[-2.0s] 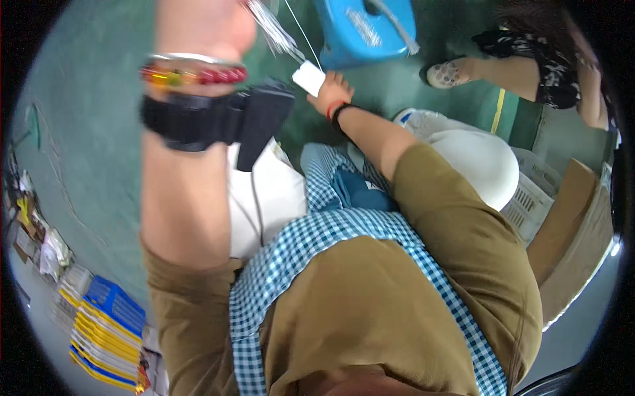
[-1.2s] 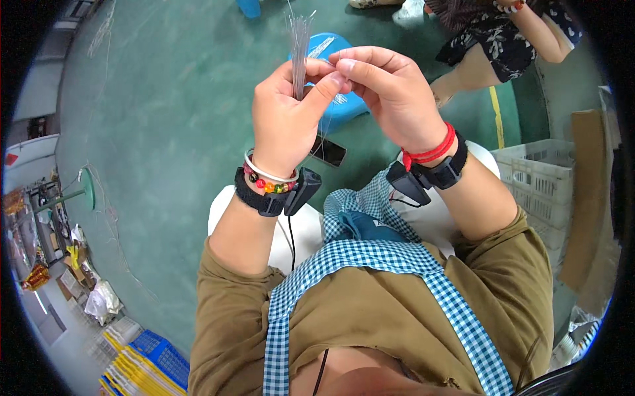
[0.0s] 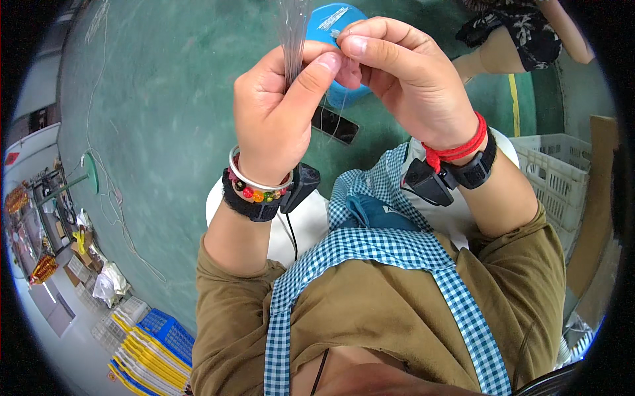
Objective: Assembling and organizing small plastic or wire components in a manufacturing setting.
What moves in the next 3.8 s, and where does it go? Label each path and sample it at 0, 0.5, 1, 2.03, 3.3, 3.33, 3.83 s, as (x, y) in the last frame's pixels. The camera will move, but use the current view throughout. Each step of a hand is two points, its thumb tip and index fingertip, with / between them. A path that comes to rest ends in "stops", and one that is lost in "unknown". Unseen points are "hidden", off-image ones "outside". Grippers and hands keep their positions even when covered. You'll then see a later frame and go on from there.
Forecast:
bundle of thin silver wires: (293, 77) (296, 80) (289, 75) (314, 101) (285, 85) (284, 85) (265, 82)
single thin silver wire: (342, 99) (343, 97) (345, 85) (351, 75) (321, 62) (321, 62) (298, 87)
left hand: (333, 65)/(342, 61) (339, 65)/(343, 56) (331, 51)/(334, 43) (328, 71)/(355, 90) (319, 71)/(331, 77) (317, 68)/(331, 75) (279, 48)/(300, 49)
right hand: (360, 44)/(342, 41) (361, 35)/(343, 34) (387, 12)/(365, 6) (367, 119)/(342, 104) (353, 120)/(333, 107) (353, 121)/(332, 106) (351, 170)/(319, 159)

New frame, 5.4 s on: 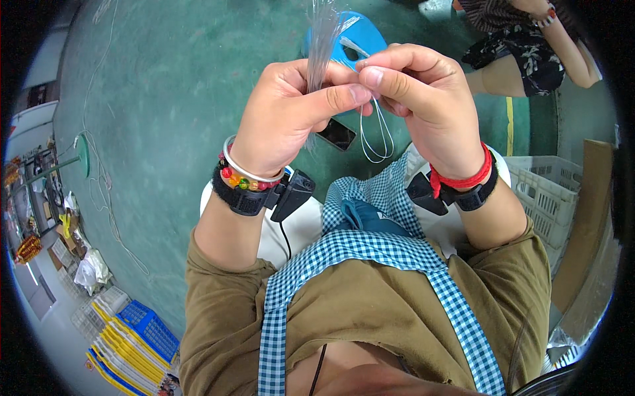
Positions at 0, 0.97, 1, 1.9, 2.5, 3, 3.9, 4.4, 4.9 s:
bundle of thin silver wires: (315, 84) (338, 95) (342, 100) (338, 107) (344, 112) (339, 107) (333, 90) (330, 105) (328, 89)
single thin silver wire: (375, 121) (408, 60) (407, 61) (403, 57) (410, 55) (403, 54) (400, 54) (393, 50) (406, 52)
left hand: (355, 89)/(365, 87) (370, 86)/(375, 89) (368, 81)/(375, 86) (363, 82)/(371, 82) (366, 81)/(386, 92) (362, 81)/(374, 92) (366, 80)/(365, 92) (355, 76)/(359, 88) (369, 80)/(373, 86)
right hand: (372, 73)/(364, 67) (445, 11)/(446, 47) (445, 11)/(447, 46) (445, 12)/(446, 45) (467, 13)/(458, 44) (449, 10)/(449, 41) (449, 12)/(446, 42) (443, 12)/(441, 39) (465, 16)/(451, 40)

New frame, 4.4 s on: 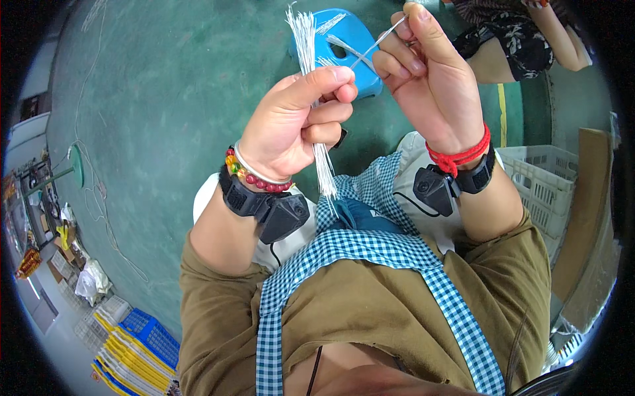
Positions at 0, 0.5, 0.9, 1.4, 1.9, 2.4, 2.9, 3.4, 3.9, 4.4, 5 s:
bundle of thin silver wires: (315, 103) (313, 87) (318, 105) (318, 98) (321, 104) (319, 100) (318, 101) (294, 81) (318, 101) (305, 84) (299, 85)
single thin silver wire: (378, 43) (392, 44) (386, 44) (388, 47) (387, 48) (385, 39) (379, 43) (379, 41) (384, 40) stops
left hand: (340, 71)/(345, 84) (355, 75)/(359, 82) (348, 79)/(357, 85) (352, 77)/(366, 87) (352, 83)/(359, 88) (336, 68)/(351, 78) (336, 70)/(344, 83) (347, 75)/(340, 74) (334, 67)/(342, 77) (345, 71)/(353, 71) (351, 69)/(357, 72)
right hand: (430, 1)/(429, 29) (452, 4)/(439, 29) (433, 2)/(425, 22) (440, 5)/(431, 27) (475, 47)/(457, 54) (467, 28)/(451, 38) (470, 51)/(458, 56) (429, 2)/(423, 21) (479, 45)/(461, 49) (454, 6)/(440, 23) (449, 1)/(434, 14)

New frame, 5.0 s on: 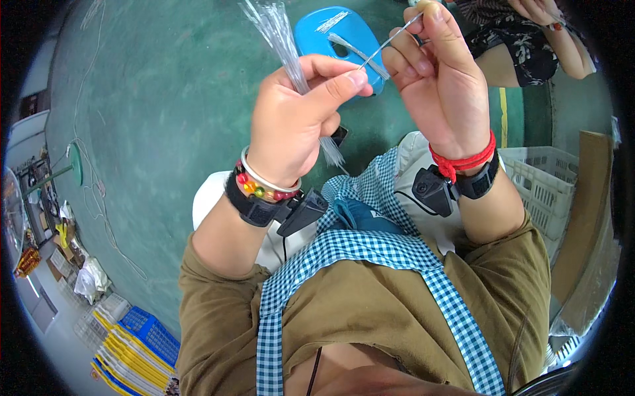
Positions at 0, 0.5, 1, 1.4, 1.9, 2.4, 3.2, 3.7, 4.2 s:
bundle of thin silver wires: (302, 87) (320, 101) (300, 86) (326, 106) (298, 83) (313, 98) (323, 106) (310, 85) (320, 91)
left hand: (355, 71)/(361, 74) (344, 74)/(356, 82) (355, 72)/(350, 69) (350, 73)/(365, 81) (349, 74)/(343, 75) (336, 69)/(343, 84) (347, 70)/(366, 87) (355, 70)/(357, 79) (358, 78)/(363, 85)
right hand: (458, 5)/(441, 17) (477, 31)/(459, 37) (442, 2)/(430, 16) (484, 43)/(466, 54) (460, 16)/(447, 35) (457, 18)/(442, 26) outside/(417, 9) (435, 3)/(424, 7) (428, 4)/(421, 13)

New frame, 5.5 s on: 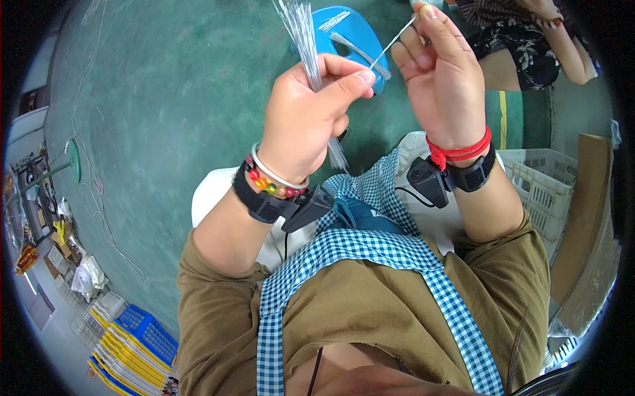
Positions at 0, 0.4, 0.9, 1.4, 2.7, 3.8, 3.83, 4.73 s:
bundle of thin silver wires: (316, 87) (330, 104) (318, 90) (318, 90) (322, 108) (313, 78) (302, 76) (257, 101)
single thin silver wire: (392, 43) (395, 40) (394, 41) (386, 38) (381, 39) (383, 37) (374, 36) (348, 67)
left hand: (359, 72)/(363, 75) (352, 70)/(368, 79) (355, 71)/(358, 76) (351, 70)/(365, 74) (340, 64)/(359, 87) (345, 66)/(346, 73) (338, 63)/(340, 71) (282, 66)/(267, 83)
right hand: (432, 6)/(420, 6) (474, 30)/(467, 33) (452, 9)/(438, 5) (446, 7)/(434, 8) outside (446, 12)/(434, 12) (435, 3)/(420, 3) (355, 62)/(360, 66)

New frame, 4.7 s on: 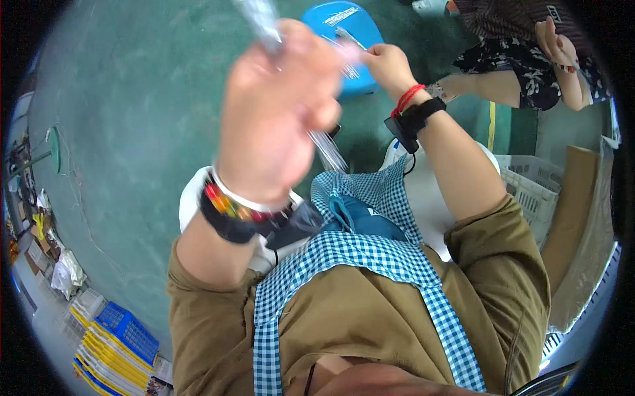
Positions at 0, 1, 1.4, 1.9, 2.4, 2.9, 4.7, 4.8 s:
bundle of thin silver wires: (290, 79) (377, 85) (333, 69) (324, 57) (349, 72) (359, 74) stops
left hand: (328, 43)/(306, 60) (398, 166)/(319, 70) (388, 142)/(346, 50) (340, 29)/(345, 35) (364, 57)/(366, 59) (376, 60)/(378, 63) (385, 64)/(381, 59) (386, 64)/(381, 59)
right hand: (362, 56)/(366, 61) (359, 54)/(366, 58) (340, 27)/(349, 25) (489, 95)/(453, 81) (567, 341)/(558, 358) (534, 335)/(503, 335) (543, 215)/(530, 173) (543, 209)/(528, 164)

